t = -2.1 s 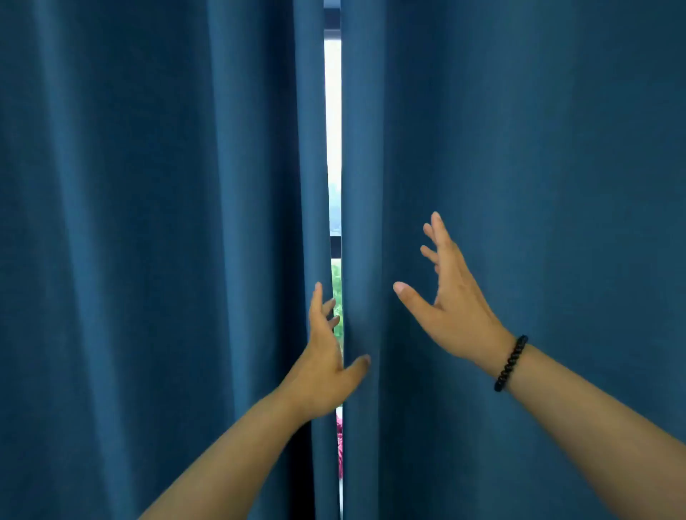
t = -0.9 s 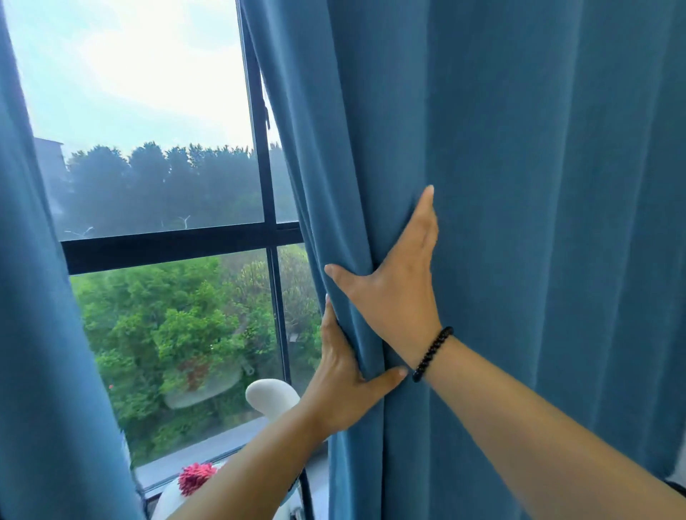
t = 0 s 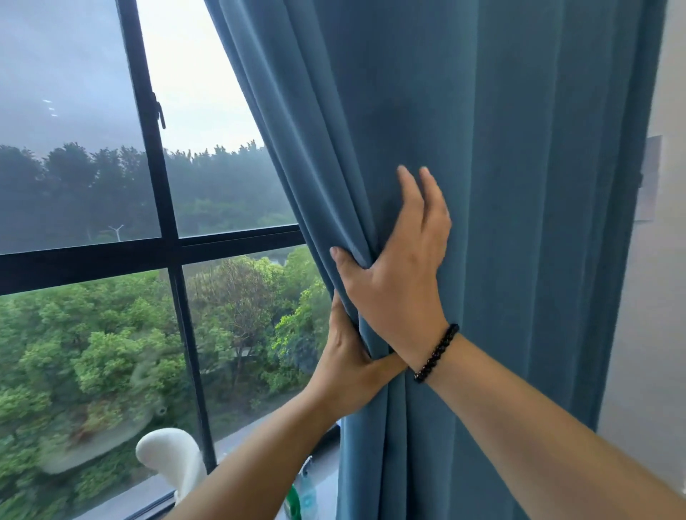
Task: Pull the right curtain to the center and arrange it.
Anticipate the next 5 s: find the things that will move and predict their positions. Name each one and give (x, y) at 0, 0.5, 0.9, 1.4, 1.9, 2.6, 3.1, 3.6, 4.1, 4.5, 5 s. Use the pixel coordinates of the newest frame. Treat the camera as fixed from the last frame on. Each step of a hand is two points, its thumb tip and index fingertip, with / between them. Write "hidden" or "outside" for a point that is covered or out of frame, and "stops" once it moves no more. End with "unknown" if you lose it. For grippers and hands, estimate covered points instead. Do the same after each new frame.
blue curtain panel: (461, 257) (494, 237) (515, 233) (497, 238) (501, 229) (546, 224) (571, 222) (583, 208) (591, 207) (596, 204) (601, 203)
left hand: (411, 353)/(363, 282) (476, 335)/(424, 275) (499, 316)/(458, 265) (488, 278)/(420, 254) (493, 254)/(469, 239) (537, 241)/(533, 238) (560, 232)/(545, 219) (587, 219)/(567, 206) (603, 216)/(581, 207) (605, 212)/(591, 206) (605, 206)/(592, 201)
right hand: (334, 246)/(402, 173) (419, 247)/(444, 224) (462, 232)/(472, 242) (485, 212)/(489, 218) (491, 201)/(519, 185) (534, 192)/(539, 193) (558, 185)/(564, 185) (578, 178)/(637, 156) (598, 181)/(605, 179) (600, 177)/(618, 165) (605, 174)/(620, 164)

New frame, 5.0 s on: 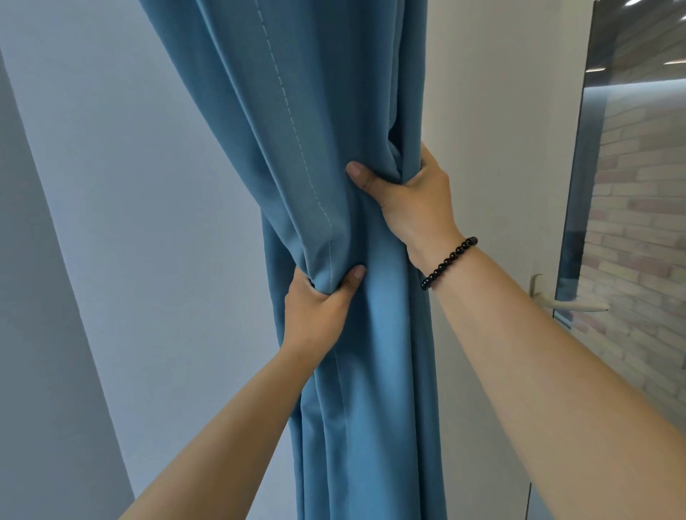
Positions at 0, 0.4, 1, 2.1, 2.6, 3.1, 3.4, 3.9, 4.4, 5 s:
blue curtain panel: (348, 241) (348, 234) (352, 232) (368, 226) (381, 287) (371, 230) (368, 243) (381, 246) (343, 235) (323, 272)
left hand: (363, 265)/(332, 245) (356, 250)/(334, 231) (356, 241)/(346, 250) (365, 248)/(360, 252) (351, 260)/(354, 264) (371, 257)/(362, 262) (371, 270)/(355, 273) (368, 311)/(342, 298) (353, 343)/(325, 321) (311, 450)/(273, 383)
right hand: (350, 167)/(379, 141) (346, 167)/(357, 157) (350, 174)/(365, 175) (378, 190)/(397, 162) unknown

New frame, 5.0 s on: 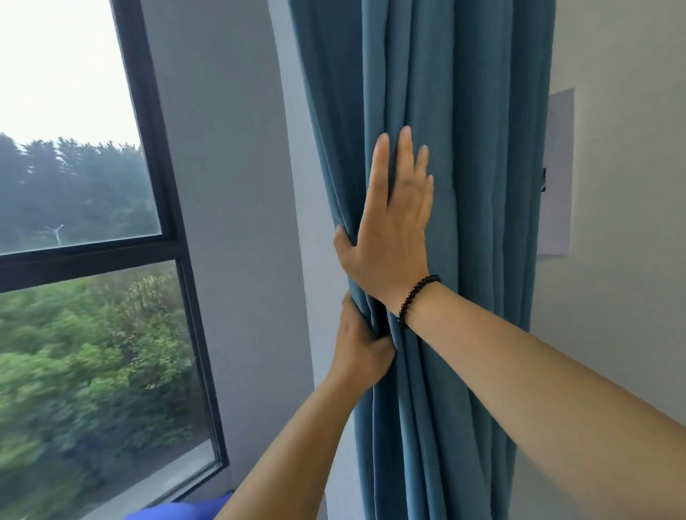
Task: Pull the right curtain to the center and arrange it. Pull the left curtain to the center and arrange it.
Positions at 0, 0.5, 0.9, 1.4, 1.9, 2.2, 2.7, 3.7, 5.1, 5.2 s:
blue curtain panel: (445, 247) (409, 251) (409, 251) hidden hidden hidden hidden hidden hidden hidden
left hand: (385, 337)/(373, 296) (265, 340)/(260, 315) outside/(1, 433) unknown
right hand: (346, 223)/(388, 143) (216, 213)/(197, 173) outside unknown

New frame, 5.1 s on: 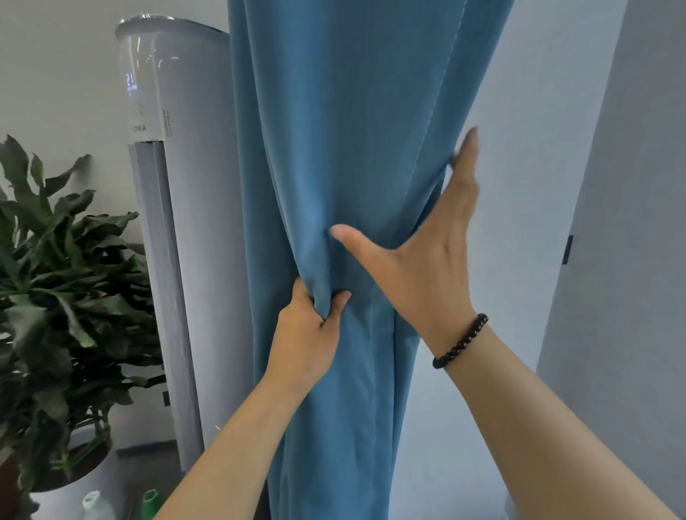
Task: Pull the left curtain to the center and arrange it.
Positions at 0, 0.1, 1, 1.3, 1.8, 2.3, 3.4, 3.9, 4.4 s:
blue curtain panel: (338, 252) (337, 229) (297, 224) (290, 222) (294, 219) (291, 226) (293, 231) (295, 239) (296, 240)
left hand: (344, 289)/(331, 282) (344, 284)/(333, 279) (317, 279)/(270, 245) (320, 267)/(250, 226) (317, 265)/(267, 237) (305, 270)/(272, 236) (300, 255)/(298, 258) (297, 249)/(296, 252) (298, 247)/(297, 247)
right hand: (337, 231)/(467, 139) (319, 245)/(435, 147) (311, 210)/(345, 155) (310, 209)/(340, 159) (308, 203)/(335, 158) (304, 201)/(327, 160) (301, 200)/(314, 164) (304, 192)/(307, 165) (300, 197)/(302, 170)

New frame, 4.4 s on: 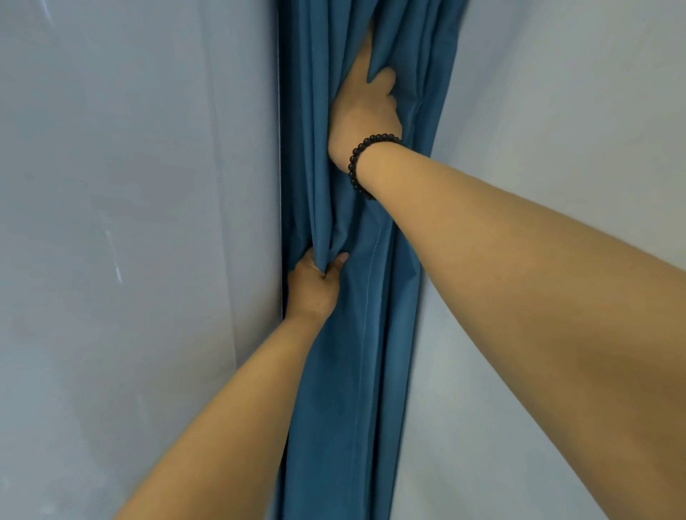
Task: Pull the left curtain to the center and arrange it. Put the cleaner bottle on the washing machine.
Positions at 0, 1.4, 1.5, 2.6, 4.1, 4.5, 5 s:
blue curtain panel: (352, 236) (645, 352) hidden hidden hidden hidden hidden
left hand: (341, 249)/(336, 245) (575, 510)/(362, 363) outside/(399, 396) unknown
right hand: (365, 111)/(382, 19) (544, 338)/outside unknown

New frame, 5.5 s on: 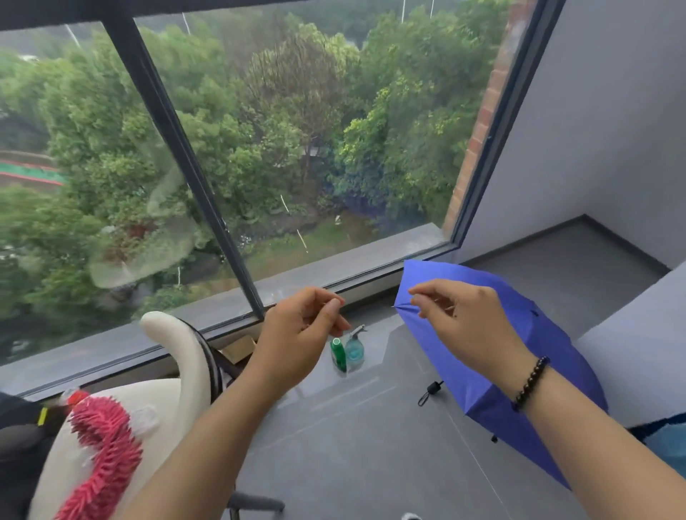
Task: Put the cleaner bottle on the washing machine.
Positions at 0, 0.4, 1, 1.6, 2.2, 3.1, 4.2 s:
green cleaner bottle: (339, 355) (339, 355) (339, 355) (339, 355) (339, 356) (328, 327) (245, 258)
translucent blue spray bottle: (355, 350) (355, 350) (355, 350) (355, 350) (351, 346) (344, 323) (293, 228)
left hand: (334, 304)/(342, 307) (342, 245)/(349, 248) (337, 273)/(341, 271) (336, 336)/(326, 334) (350, 358)/(342, 371) (334, 324)/(327, 324) (264, 238)/(218, 229)
right hand: (418, 298)/(411, 295) (390, 239)/(386, 240) (363, 256)/(360, 253) (351, 310)/(361, 305) (350, 330)/(355, 332) (347, 309)/(343, 308) (272, 184)/(268, 171)

